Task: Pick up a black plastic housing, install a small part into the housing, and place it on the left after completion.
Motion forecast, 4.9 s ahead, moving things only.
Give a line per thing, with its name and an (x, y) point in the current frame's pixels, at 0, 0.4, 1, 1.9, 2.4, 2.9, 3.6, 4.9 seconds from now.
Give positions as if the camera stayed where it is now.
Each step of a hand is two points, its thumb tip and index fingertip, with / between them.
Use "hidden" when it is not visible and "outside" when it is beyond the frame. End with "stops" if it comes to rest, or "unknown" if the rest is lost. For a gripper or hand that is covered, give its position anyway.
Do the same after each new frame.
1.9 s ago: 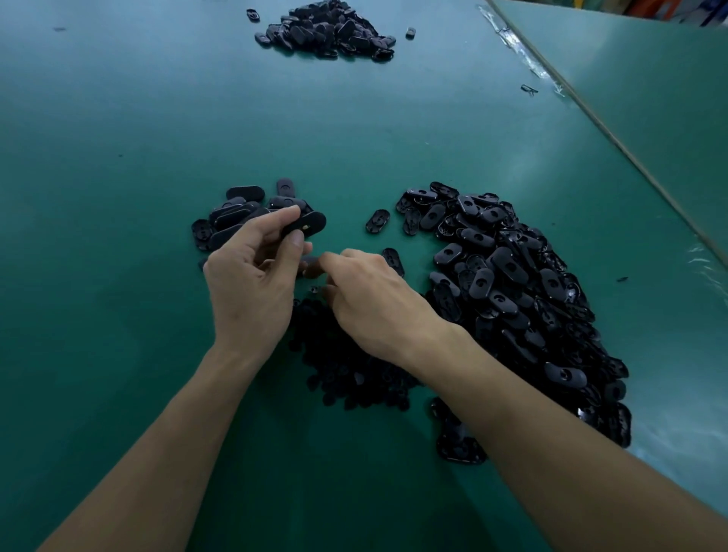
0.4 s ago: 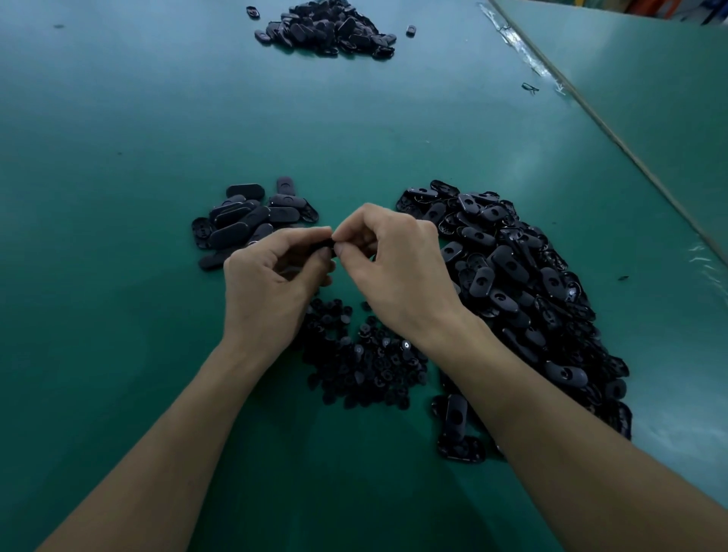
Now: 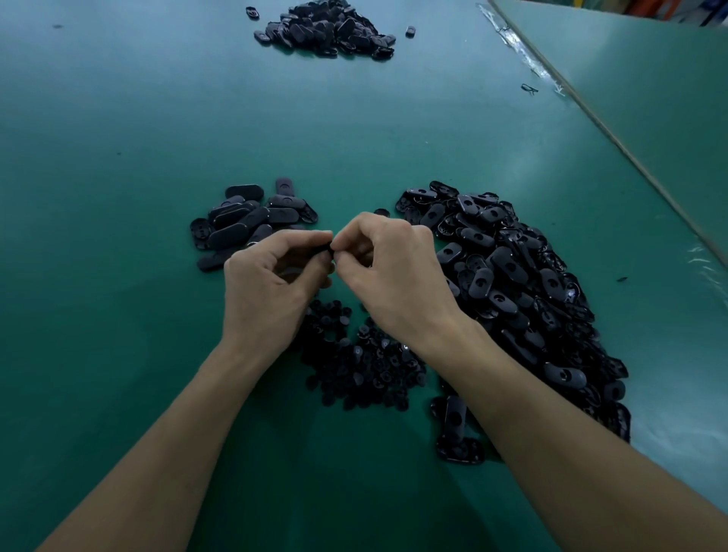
black oval plastic housing: (320, 248) (314, 246) (325, 249) (325, 249) (278, 246) (276, 246) hidden hidden
black oval plastic housing: hidden hidden hidden hidden hidden hidden (346, 267) (315, 245)
left hand: (328, 254)/(331, 231) (325, 249)/(327, 231) (331, 256)/(317, 228) (329, 251)/(317, 231) (276, 234)/(269, 228) (276, 231)/(273, 226) (308, 235)/(309, 232) (326, 234)/(325, 229)
right hand: (343, 249)/(331, 246) (338, 248)/(322, 234) (344, 248)/(336, 241) (345, 239)/(332, 236) (359, 268)/(340, 245) (398, 263)/(363, 241) (344, 252)/(331, 245) (324, 256)/(323, 254)

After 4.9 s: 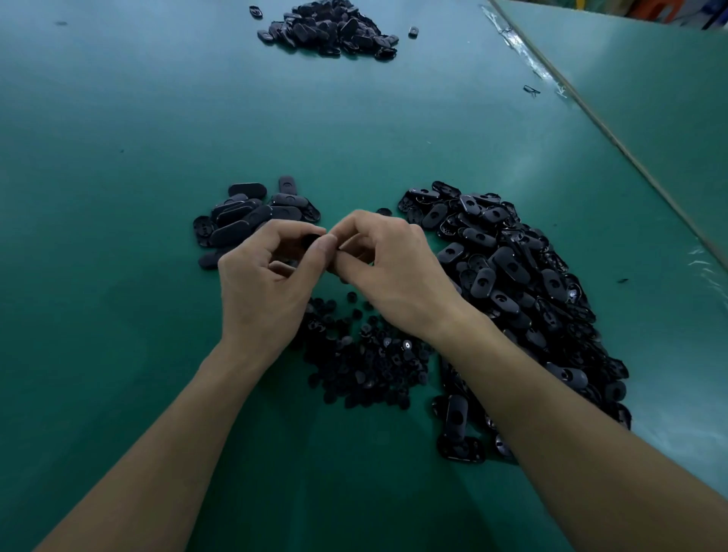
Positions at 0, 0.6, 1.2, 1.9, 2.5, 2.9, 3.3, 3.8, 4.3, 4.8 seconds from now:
black oval plastic housing: (317, 242) (293, 233) (299, 233) (314, 239) (327, 243) (332, 239) (328, 244) (332, 255) (316, 254) (339, 261)
left hand: (328, 232)/(327, 227) (307, 222)/(300, 224) (311, 222)/(320, 223) (319, 238)/(325, 215) (338, 251)/(327, 232) (328, 249)/(333, 223) (334, 251)/(329, 234) (353, 259)/(347, 242) (338, 242)/(333, 238) (339, 244)/(331, 238)
right hand: (326, 254)/(325, 252) (339, 301)/(340, 281) (360, 269)/(342, 271) (339, 257)/(329, 253) (348, 236)/(334, 232) (349, 237)/(343, 235) (350, 231)/(343, 229) (344, 225)/(340, 224) (331, 233)/(328, 230) (339, 231)/(332, 232)

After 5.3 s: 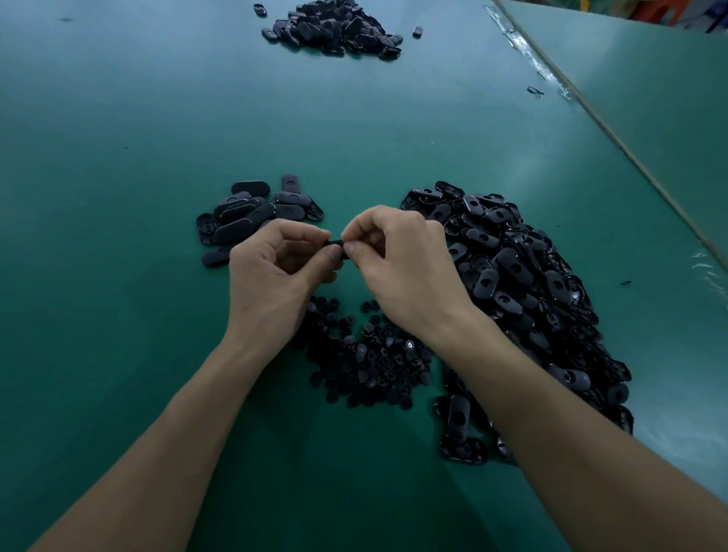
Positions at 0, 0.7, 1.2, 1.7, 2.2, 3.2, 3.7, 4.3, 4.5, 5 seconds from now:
left hand: (339, 252)/(328, 241) (338, 254)/(324, 245) (343, 256)/(329, 248) (339, 254)/(329, 244) (337, 254)/(326, 246) (340, 257)/(330, 254) (334, 248)/(315, 247) (340, 255)/(323, 243) (343, 255)/(326, 238) (343, 257)/(330, 240)
right hand: (351, 237)/(341, 239) (354, 236)/(344, 237) (353, 240)/(342, 243) (352, 243)/(341, 244) (350, 245)/(336, 245) (354, 245)/(343, 244) (341, 242)/(326, 248) (352, 247)/(344, 244) (353, 249)/(349, 248) (345, 246)/(351, 246)

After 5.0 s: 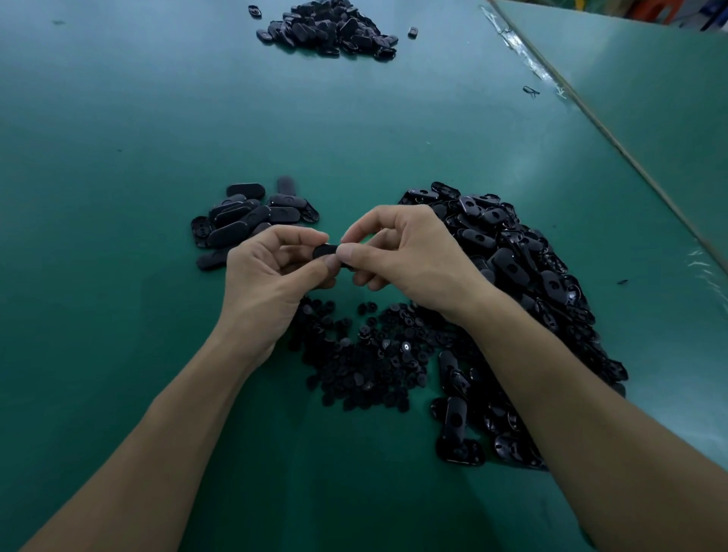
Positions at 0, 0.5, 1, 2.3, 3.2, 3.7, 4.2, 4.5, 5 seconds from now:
black oval plastic housing: (330, 253) (321, 246) (329, 243) (328, 248) (335, 252) (298, 239) (276, 247) (276, 246) hidden
left hand: (338, 260)/(325, 242) (331, 255)/(314, 240) (336, 260)/(320, 244) (327, 255)/(311, 245) (337, 259)/(327, 244) (300, 238)/(298, 225) (287, 248)/(278, 224) (281, 242)/(278, 229) (304, 249)/(304, 246)
right hand: (340, 248)/(346, 248) (341, 248)/(330, 246) (344, 254)/(342, 253) (339, 251)/(329, 234) (343, 256)/(342, 253) (383, 248)/(376, 225) (420, 265)/(409, 240) (437, 269)/(412, 248) (430, 248)/(429, 245)

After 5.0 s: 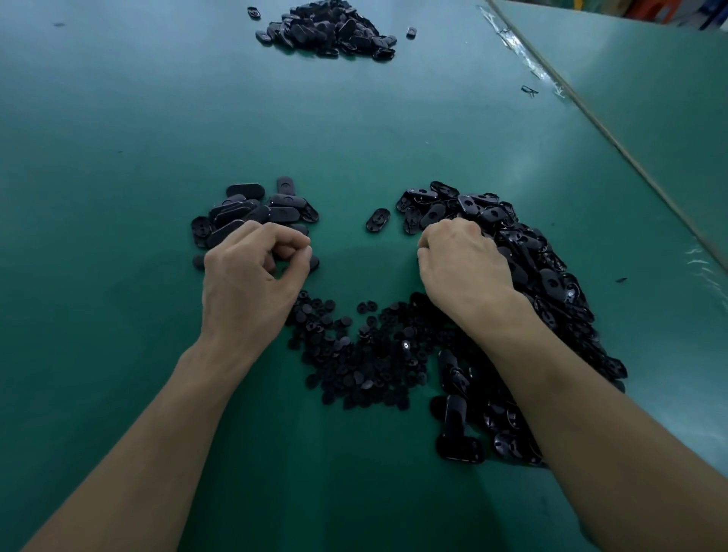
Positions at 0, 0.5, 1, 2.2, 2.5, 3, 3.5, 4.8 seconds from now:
black oval plastic housing: hidden hidden (340, 234) (319, 273) (320, 263) (320, 256) (321, 237) (329, 249)
left hand: (304, 248)/(304, 245) (317, 231)/(324, 228) (337, 249)/(333, 231) (309, 231)/(310, 240) (313, 233)/(313, 236) (305, 224)/(307, 228) (319, 239)/(316, 220) (337, 258)/(339, 235)
right hand: (429, 247)/(429, 244) (347, 239)/(335, 229) (347, 235)/(338, 192) (352, 287)/(357, 287) (365, 293)/(352, 281) (353, 273)/(353, 277) (348, 253)/(338, 260) (348, 250)/(338, 244)

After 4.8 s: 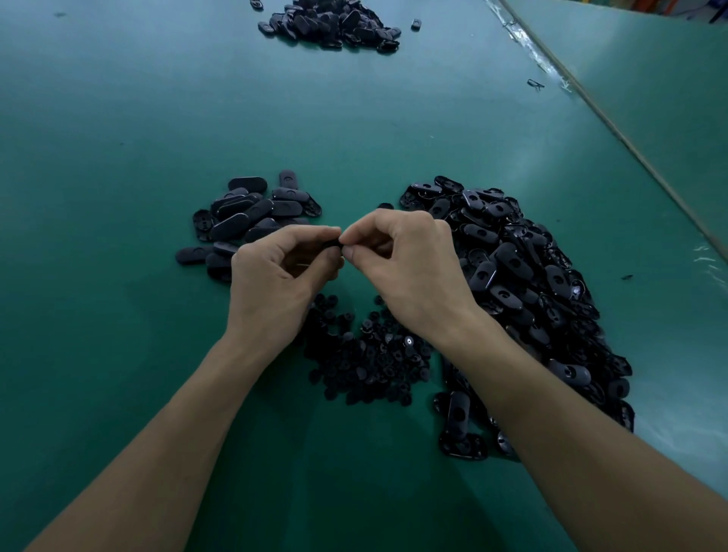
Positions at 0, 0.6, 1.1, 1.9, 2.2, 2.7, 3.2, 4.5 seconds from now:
black oval plastic housing: (331, 244) (328, 241) (332, 247) (332, 245) (334, 242) (336, 246) (338, 245) (307, 238)
left hand: (339, 252)/(341, 229) (337, 247)/(337, 226) (340, 253)/(344, 231) (338, 250)/(329, 223) (340, 253)/(335, 230) (340, 255)/(337, 229) (341, 256)/(336, 238) (316, 233)/(307, 222)
right hand: (350, 245)/(340, 238) (352, 242)/(343, 239) (352, 243)/(343, 240) (345, 242)/(336, 229) (349, 242)/(333, 231) (352, 245)/(340, 240) (354, 244)/(341, 237) (390, 256)/(393, 229)

